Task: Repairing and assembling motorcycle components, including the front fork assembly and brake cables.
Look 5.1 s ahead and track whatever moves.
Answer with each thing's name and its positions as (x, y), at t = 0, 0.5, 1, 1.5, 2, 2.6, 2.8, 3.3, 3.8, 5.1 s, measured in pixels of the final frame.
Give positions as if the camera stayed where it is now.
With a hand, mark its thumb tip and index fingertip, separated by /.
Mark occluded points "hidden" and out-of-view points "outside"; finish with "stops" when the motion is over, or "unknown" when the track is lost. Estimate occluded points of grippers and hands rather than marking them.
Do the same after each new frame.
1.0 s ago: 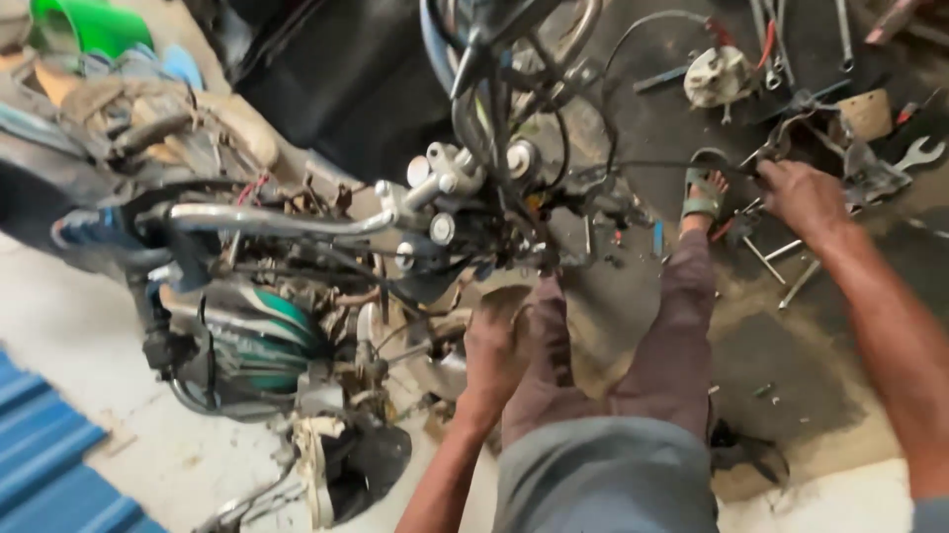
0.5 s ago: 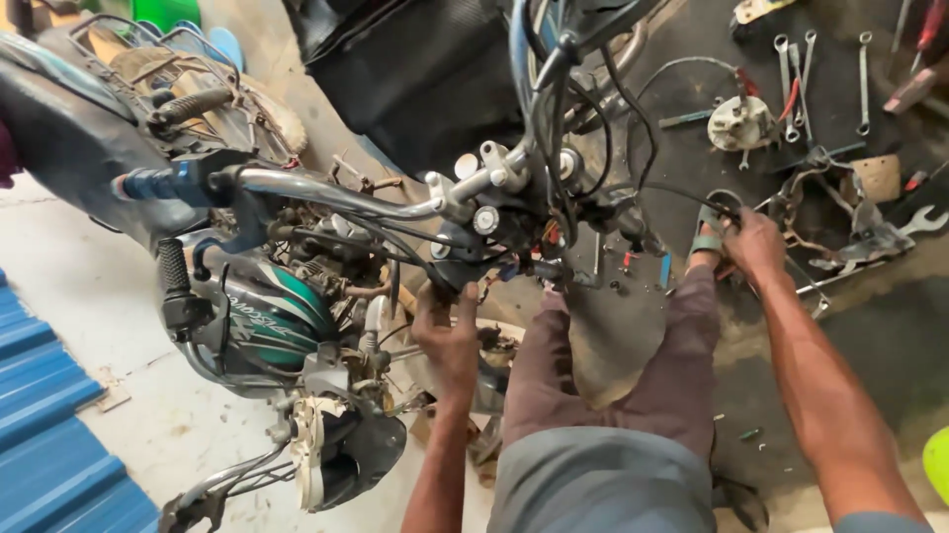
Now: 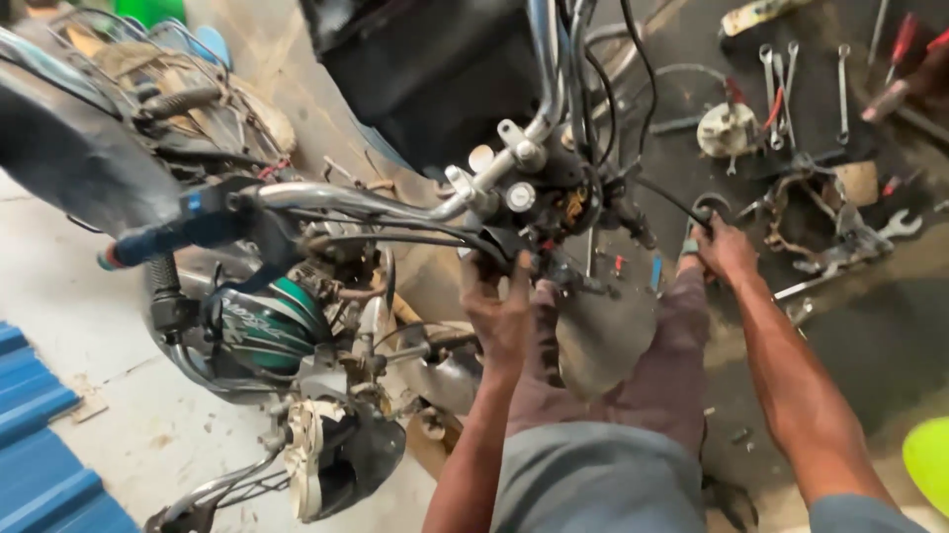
black brake cable: (660, 192) (593, 219) (476, 213) (438, 229) (423, 235) (352, 258) (374, 231) (430, 218) (455, 203) (534, 206)
chrome motorcycle handlebar with front fork: (497, 166) (483, 166) (481, 175) (454, 203) (404, 233) (439, 250) (461, 221) (523, 192) (529, 161) (535, 141)
left hand: (521, 258)/(503, 246) (512, 253)/(499, 238) (475, 248)/(474, 227) (332, 245)/(348, 249) (212, 272)/(219, 271) (294, 289)/(274, 286) (329, 279)/(317, 278) (483, 215)/(433, 169) (510, 214)/(475, 170) (419, 217)/(415, 203)
right hand: (697, 232)/(710, 222) (644, 212)/(652, 198) (507, 273)/(490, 237) (474, 274)/(491, 254) (520, 260)/(522, 246) (330, 288)/(271, 271) (353, 279)/(307, 262) (351, 263)/(320, 242) (372, 252)/(372, 240) (804, 371)/(829, 356)

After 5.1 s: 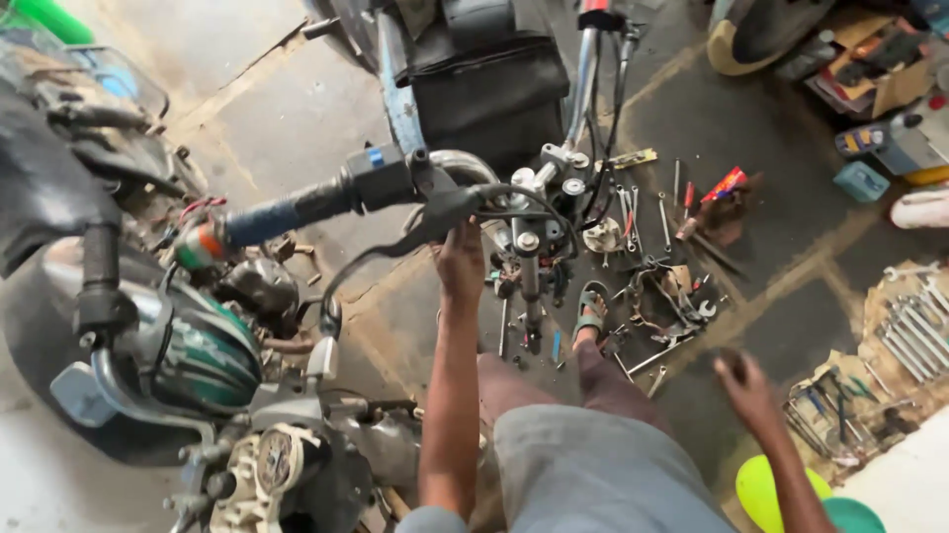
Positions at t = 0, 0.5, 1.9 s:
black brake cable: (552, 210) (567, 226) (470, 309)
left hand: (450, 219)/(443, 210) (511, 193)/(501, 165) unknown
right hand: (713, 362)/(721, 353) (549, 285)/(554, 261) (490, 250)/(485, 242)

